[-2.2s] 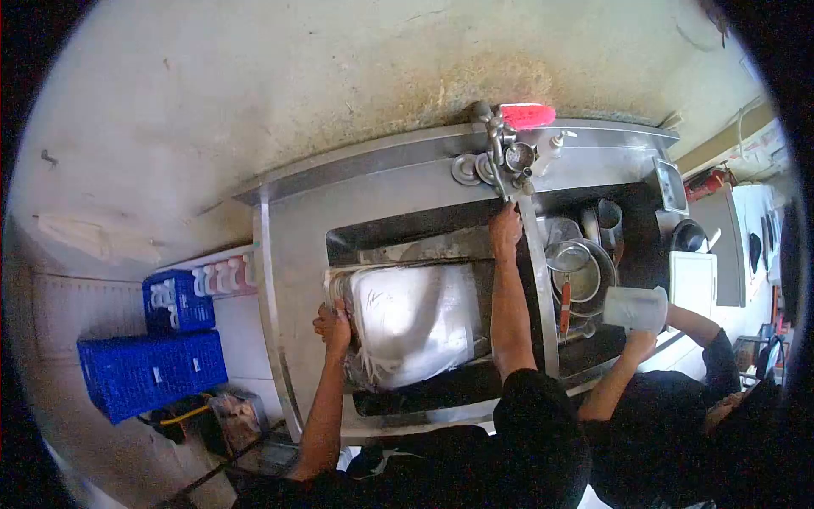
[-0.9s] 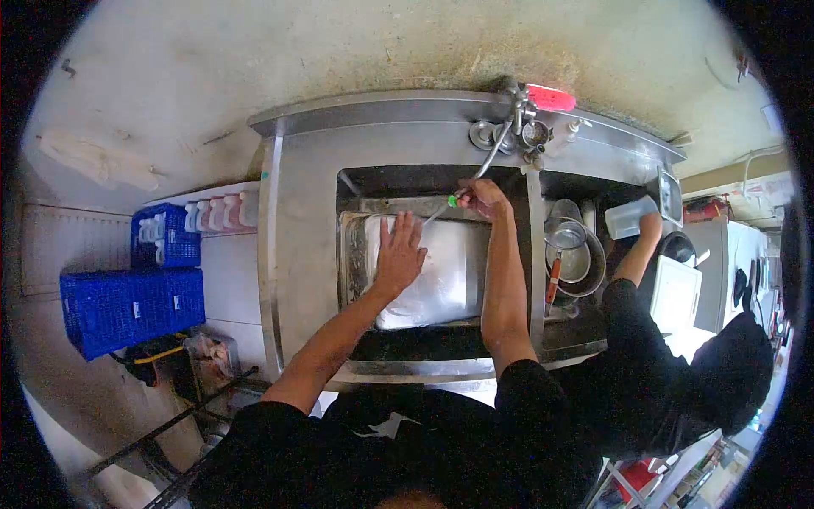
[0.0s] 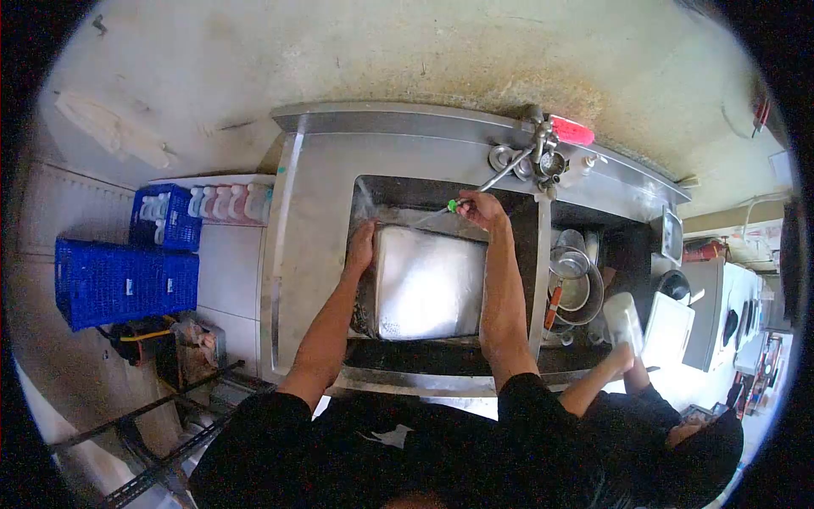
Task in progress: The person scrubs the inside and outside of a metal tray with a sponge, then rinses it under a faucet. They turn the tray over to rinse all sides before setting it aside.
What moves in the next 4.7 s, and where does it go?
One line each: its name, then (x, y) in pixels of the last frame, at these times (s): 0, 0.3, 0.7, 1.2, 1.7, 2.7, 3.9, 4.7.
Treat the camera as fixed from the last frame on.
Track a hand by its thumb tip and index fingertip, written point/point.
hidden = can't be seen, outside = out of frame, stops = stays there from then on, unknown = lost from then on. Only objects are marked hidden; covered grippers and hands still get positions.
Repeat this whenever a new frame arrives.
left hand: (370, 223)/(376, 220) (367, 228)/(374, 223) (366, 241)/(367, 231) (482, 198)/(479, 193) (478, 199)/(475, 207) (475, 207)/(475, 209) (489, 216)/(491, 208) (486, 220)/(480, 216)
right hand: (464, 192)/(460, 196) (464, 198)/(463, 203) (479, 193)/(479, 203) (498, 182)/(493, 193) (551, 148)/(543, 160) (555, 143)/(550, 151) (490, 216)/(483, 210) (475, 231)/(475, 225)

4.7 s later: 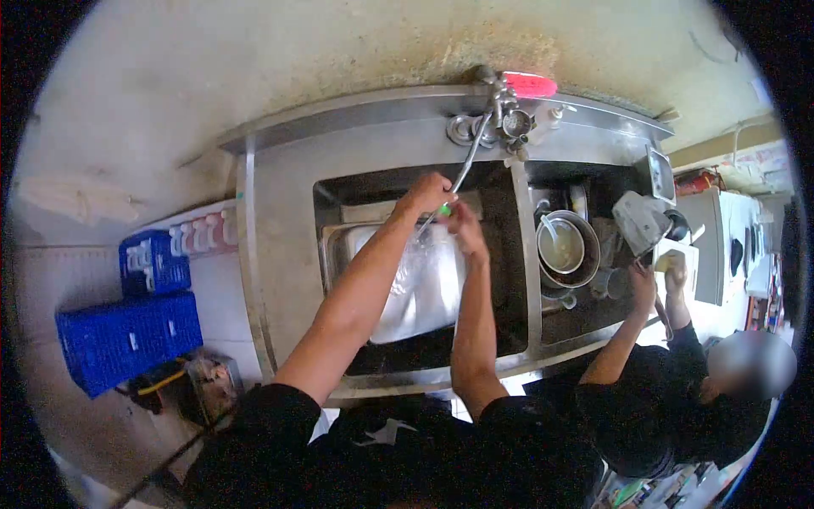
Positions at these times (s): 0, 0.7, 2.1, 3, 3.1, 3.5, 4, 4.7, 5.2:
deep stainless steel tray: (413, 282) (413, 282) (411, 280) (429, 285) (426, 285) (401, 283) (414, 286) (397, 285) (400, 281)
flexible faucet hose with green nozzle: (468, 163) (460, 157) (454, 155) (494, 164) (487, 167) (471, 164) (472, 170) (470, 164) (454, 157)
left hand: (455, 199)/(448, 196) (346, 308)/(336, 292) (368, 221)/(373, 221) (457, 219)/(452, 216) (449, 221)/(444, 217) (402, 223)/(393, 221) (427, 243)/(419, 227) (419, 290)/(416, 265) (351, 239)/(339, 228)
right hand: (445, 214)/(444, 207) (437, 177)/(444, 190) (424, 175)/(421, 183) (483, 205)/(487, 202) (470, 200)/(475, 205) (452, 188)/(449, 198) (452, 197)/(453, 206) (436, 206)/(448, 205) (424, 182)/(424, 189)

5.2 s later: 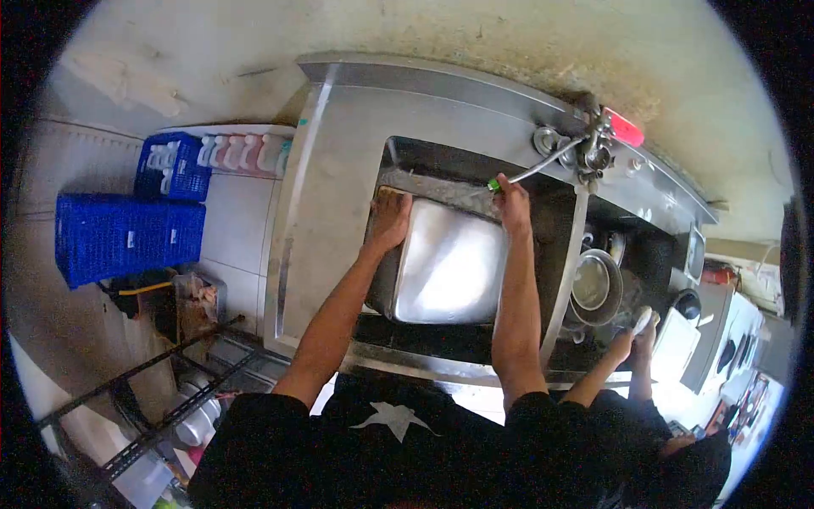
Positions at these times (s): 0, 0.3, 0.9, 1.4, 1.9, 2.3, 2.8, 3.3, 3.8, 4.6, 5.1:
deep stainless steel tray: (445, 263) (448, 262) (453, 261) (449, 263) (441, 272) (447, 266) (451, 283) (432, 308) (452, 283) (445, 278) (435, 262)
flexible faucet hose with green nozzle: (537, 165) (533, 155) (539, 167) (541, 168) (548, 169) (547, 172) (551, 180) (557, 183) (564, 174) (557, 178) (549, 173)
left hand: (412, 205)/(401, 190) (410, 203)/(397, 192) (396, 235)/(384, 223) (412, 193)/(407, 189) (397, 200)/(403, 209) (379, 235)/(383, 237) (386, 301)/(363, 303) (452, 355)/(458, 344) (465, 357)/(469, 350) (414, 330)/(419, 326) (356, 292)/(370, 285)
right hand: (501, 177)/(497, 184) (498, 156)/(494, 162) (505, 176)/(502, 186) (506, 183)/(503, 189) (519, 187)/(515, 198) (518, 189)/(518, 201) (528, 203)/(529, 211) (536, 205)/(542, 222) (540, 187)/(544, 203) (532, 193)/(537, 213) (526, 191)/(524, 203)

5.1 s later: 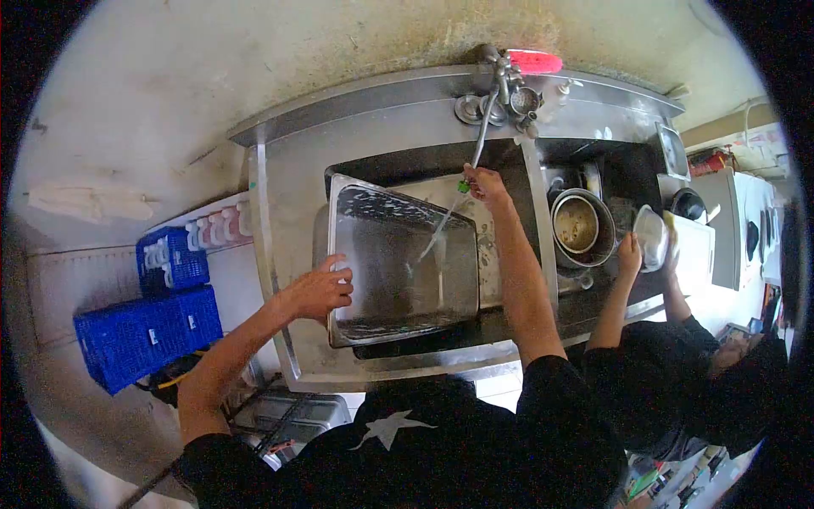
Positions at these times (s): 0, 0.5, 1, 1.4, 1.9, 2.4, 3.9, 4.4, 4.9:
deep stainless steel tray: (402, 263) (414, 265) (422, 246) (421, 242) (421, 242) (421, 242) (421, 231) (423, 238) (422, 245)
flexible faucet hose with green nozzle: (481, 137) (481, 138) (482, 134) (482, 134) (482, 134) (479, 127) (465, 122) (473, 128) (479, 132)
left hand: (333, 314)/(342, 304) (364, 337)/(368, 334) (353, 316)/(365, 301) (431, 275)/(428, 260) (432, 252)/(433, 252) (423, 236)/(418, 247) (342, 197)/(339, 172) (363, 273)/(356, 261) (383, 296)/(379, 297)
right hand: (465, 164)/(469, 176) (467, 171)/(469, 179) (487, 145)/(485, 148) (519, 76)/(520, 87) (461, 188)/(455, 190) (464, 158)/(465, 159) (435, 143)/(431, 149) (447, 155)/(445, 165) (456, 162)/(456, 170)

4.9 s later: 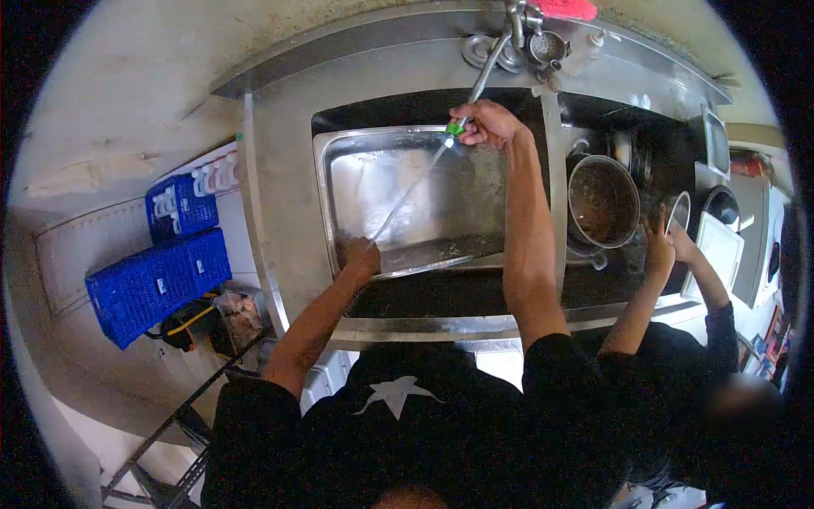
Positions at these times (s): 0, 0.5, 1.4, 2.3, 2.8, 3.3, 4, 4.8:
flexible faucet hose with green nozzle: (482, 79) (489, 88) (480, 82) (487, 84) (486, 86) (489, 96) (473, 92) (476, 86)
left hand: (374, 252)/(370, 252) (395, 268)/(390, 267) (458, 150)/(449, 140) (473, 133)/(472, 129) (475, 134)/(473, 134) (452, 171)/(448, 158) (385, 273)/(371, 270) (341, 231)/(338, 216)
right hand: (453, 113)/(454, 122) (473, 123)/(470, 131) (455, 124)/(463, 129) (542, 12)/(538, 27) (541, 6)/(542, 21) (472, 114)/(473, 132) (449, 110)/(451, 124) (449, 110)/(445, 117)

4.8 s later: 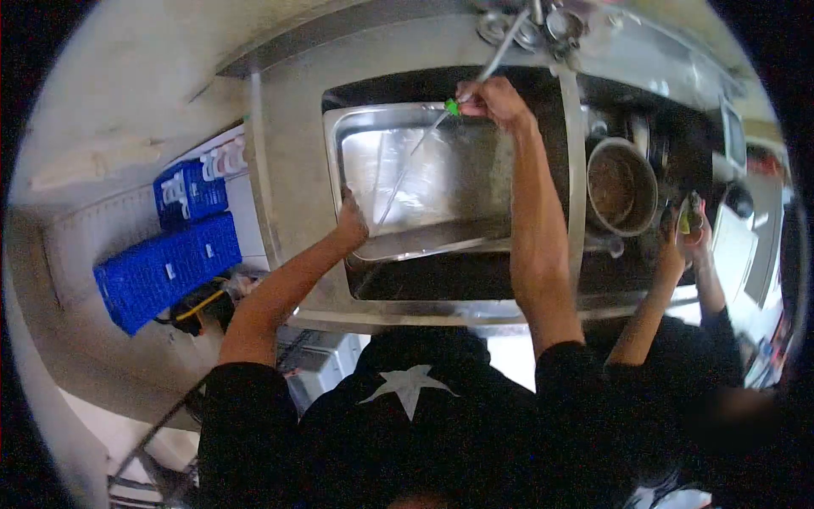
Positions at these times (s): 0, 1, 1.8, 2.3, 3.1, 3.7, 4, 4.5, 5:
deep stainless steel tray: (422, 178) (405, 178) (379, 187) (331, 234) (317, 268) (260, 266) (289, 228) (288, 196) (291, 210)
flexible faucet hose with green nozzle: (493, 61) (484, 52) (517, 61) (522, 60) (514, 61) (524, 65) (508, 61) (499, 42) (505, 64)
left hand: (352, 210)/(349, 195) (355, 150)/(352, 130) (341, 177)/(337, 161) (356, 219)/(350, 213) (304, 262)/(289, 271) (286, 305)/(288, 307) (299, 294)/(299, 291) (341, 246)/(333, 256) (382, 258)/(384, 252)
right hand: (465, 85)/(461, 92) (449, 73)/(445, 77) (490, 83)/(501, 95) (501, 90)/(510, 98) (489, 95)/(498, 95) (507, 108)/(515, 110) (494, 96)/(498, 106) (477, 69)/(486, 86) (485, 97)/(481, 107)

